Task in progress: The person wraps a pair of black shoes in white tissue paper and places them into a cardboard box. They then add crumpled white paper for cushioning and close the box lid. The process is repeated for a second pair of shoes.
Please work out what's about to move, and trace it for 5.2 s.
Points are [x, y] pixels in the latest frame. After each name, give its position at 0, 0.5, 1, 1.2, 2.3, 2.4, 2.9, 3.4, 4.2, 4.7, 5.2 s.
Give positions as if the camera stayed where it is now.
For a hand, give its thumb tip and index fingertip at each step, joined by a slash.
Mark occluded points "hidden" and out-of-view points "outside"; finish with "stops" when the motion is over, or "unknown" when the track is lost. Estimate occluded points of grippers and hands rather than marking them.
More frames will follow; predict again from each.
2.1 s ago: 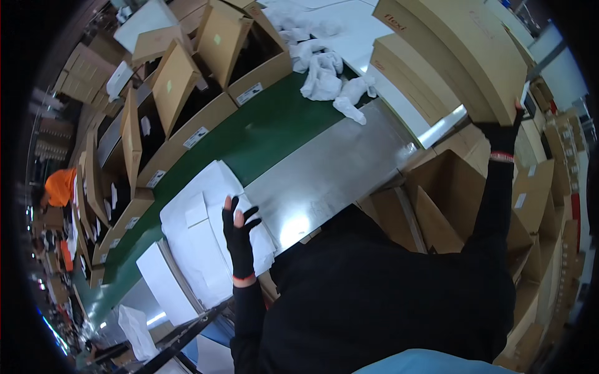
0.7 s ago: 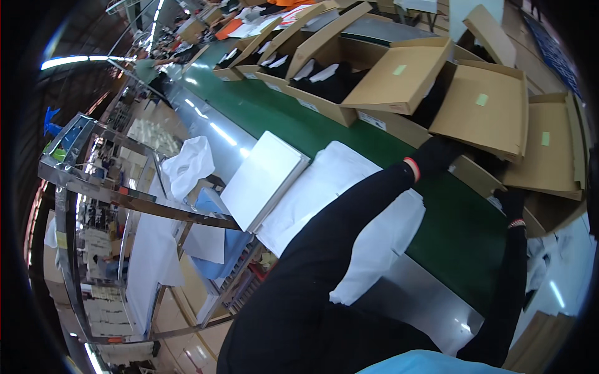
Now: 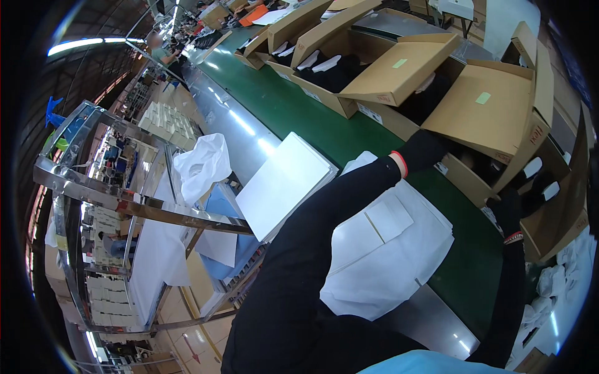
open brown shoe box: [545, 201] [535, 197] [492, 318] [479, 344] [469, 357] [473, 356] [455, 368] [450, 352] [444, 352] stops
black leather shoe: [541, 194] [541, 194] [541, 194] [541, 194] [541, 194] [483, 289] [489, 307] [346, 260] [320, 303] stops
black leather shoe: [522, 176] [522, 176] [522, 176] [522, 176] [484, 258] [482, 274] [457, 302] [315, 245] [300, 276] stops
large white tissue paper sheet: [200, 168] [200, 168] [200, 168] [200, 168] [200, 168] [200, 168] [200, 168] [200, 168] [166, 202] [317, 277] [359, 226]
left hand: [441, 154]/[446, 148] [387, 228]/[394, 201] [378, 249]/[375, 223] [421, 301]/[423, 262] [479, 295]/[505, 286] [478, 322]/[496, 306] [468, 336]/[482, 301] [329, 279]/[322, 245] [135, 212]/[139, 208] [219, 353]/[237, 340] [142, 230]/[162, 227]
right hand: [490, 202]/[498, 187] [524, 239]/[528, 219] [464, 355]/[480, 332] [424, 351]/[433, 339] [417, 359]/[423, 347] [418, 359]/[423, 348] [412, 369]/[417, 358] outside/[414, 366] [427, 373]/[429, 364] [290, 331]/[301, 308] unknown

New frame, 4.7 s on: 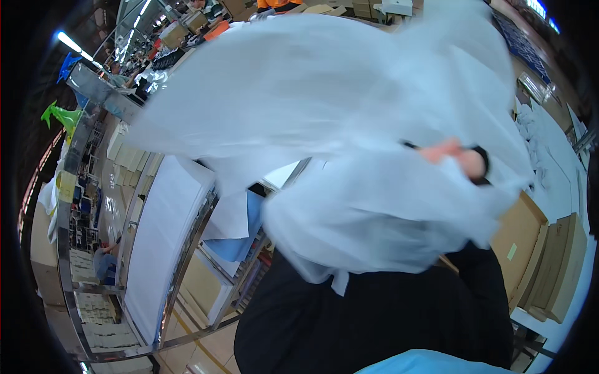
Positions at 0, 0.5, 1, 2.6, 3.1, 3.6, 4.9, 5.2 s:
large white tissue paper sheet: [365, 140] [377, 125] [447, 174] [463, 239] [428, 184] [435, 231] [465, 144] [474, 177]
left hand: [352, 140]/[356, 136] [272, 79]/[274, 91] [418, 139]/[393, 57] [450, 185]/[455, 134] [384, 133]/[380, 121] [325, 188]/[319, 166] [362, 142]/[374, 137] [372, 172]/[377, 165]
right hand: [358, 197]/[370, 143] [553, 185]/[543, 201] [445, 182]/[458, 133] [543, 198]/[535, 223] [542, 240]/[544, 220] [558, 253]/[562, 242] [567, 256]/[571, 237] [565, 273]/[573, 255]

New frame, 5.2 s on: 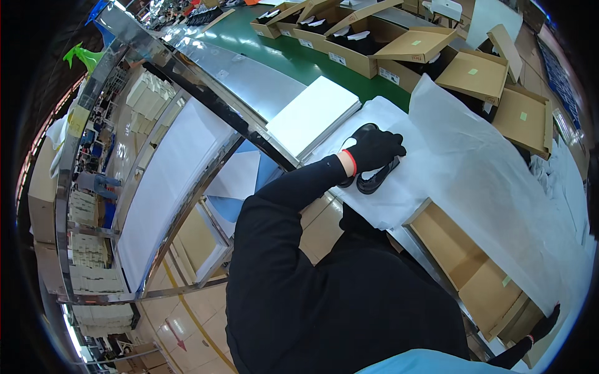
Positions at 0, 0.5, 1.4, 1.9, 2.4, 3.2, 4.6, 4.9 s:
large white tissue paper sheet: [491, 192] [487, 233] [476, 233] [471, 222] [468, 225] [486, 266] [470, 236] [471, 237]
left hand: [394, 158]/[400, 152] [442, 207]/[440, 188] [441, 225]/[444, 215] [440, 224]/[442, 216] [442, 186]/[446, 167] [434, 223]/[432, 214] [426, 243]/[430, 230] [432, 248]/[434, 235]
right hand: [548, 320]/[560, 305] [527, 350]/[547, 333] [516, 180]/[518, 175] [472, 163]/[476, 162] [521, 245]/[535, 236] [469, 312]/[480, 305] [495, 178]/[501, 172] [458, 251]/[482, 222]

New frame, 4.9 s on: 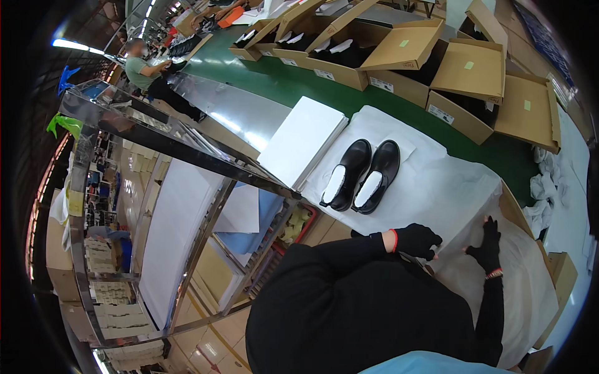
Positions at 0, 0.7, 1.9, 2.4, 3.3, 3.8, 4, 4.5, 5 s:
black leather shoe: [377, 177] [377, 177] [487, 246] [489, 231] stops
large white tissue paper sheet: [477, 238] [488, 242] [512, 275] [502, 274] [494, 257] [510, 300] stops
crumpled white paper wad: hidden hidden hidden [540, 218] [536, 211] [549, 178] [483, 230] [470, 259] [473, 252]
left hand: [436, 259]/[438, 244] [320, 201]/[316, 169] [444, 220]/[450, 204] [433, 256]/[453, 233] [435, 263]/[447, 236] [455, 243]/[458, 196] [467, 250]/[467, 184] [463, 265]/[477, 232] [465, 257]/[490, 227]
right hand: [467, 251]/[488, 218] [450, 255]/[481, 217] [502, 246]/[489, 233] [500, 229]/[491, 220] [533, 233]/[538, 220] [560, 193]/[563, 178] [494, 230]/[494, 210] [455, 253]/[461, 233] [461, 257]/[468, 236]

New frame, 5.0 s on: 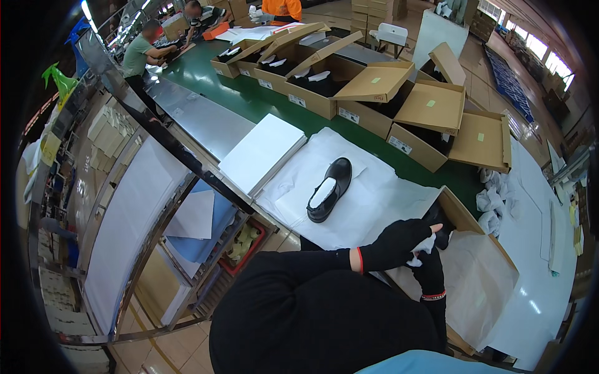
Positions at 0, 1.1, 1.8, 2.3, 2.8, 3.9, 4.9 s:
black leather shoe: [440, 226] [422, 226] [419, 226] [424, 224] hidden hidden hidden
large white tissue paper sheet: [468, 271] [468, 271] [435, 260] [430, 256] [454, 261] [438, 246] [438, 246]
crumpled white paper wad: [423, 247] [401, 268] [391, 263] [391, 263] hidden hidden hidden
stiff white paper sheet: hidden hidden hidden hidden hidden [264, 158] [247, 130]
left hand: [416, 253]/[437, 222] [410, 261]/[412, 247] [387, 226]/[386, 205] [396, 233]/[404, 219] [399, 292]/[419, 272] [243, 167]/[224, 158] [231, 140]/[224, 138]
right hand: [412, 259]/[417, 240] [430, 240]/[436, 215] [431, 244]/[439, 219] [435, 224]/[444, 195] [446, 275]/[465, 241] [428, 275]/[441, 248] [429, 269]/[438, 244]

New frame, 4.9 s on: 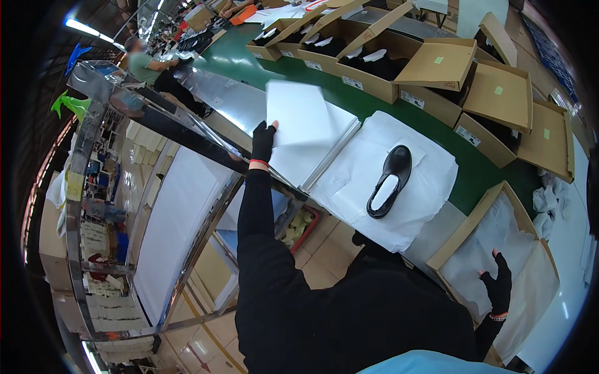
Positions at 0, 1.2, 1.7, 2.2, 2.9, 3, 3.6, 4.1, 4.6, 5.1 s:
black leather shoe: [389, 181] [389, 181] [389, 181] [389, 181] [389, 181] [389, 181] [392, 187] [475, 216] [483, 267] [490, 265]
stiff white paper sheet: [299, 114] [496, 222] [542, 214] [516, 219] [481, 243] [487, 249] [476, 241] stops
stiff white paper sheet: hidden hidden [419, 84] [298, 134] [320, 133] stops
left hand: [283, 127]/[275, 125] [461, 220]/[456, 223] [363, 137]/[369, 138] [331, 138]/[304, 123] [484, 244]/[499, 209] [487, 252]/[499, 214] [421, 193]/[417, 163] [483, 214]/[473, 185] [475, 267]/[490, 244] [480, 259]/[495, 241]
right hand: [483, 276]/[497, 250] [510, 266]/[510, 254] [536, 272]/[541, 265] [530, 274]/[531, 261] [516, 303]/[531, 301] [516, 302]/[530, 301] [500, 284]/[514, 278] [499, 284]/[514, 282] [541, 272]/[543, 272] [541, 246]/[549, 239]

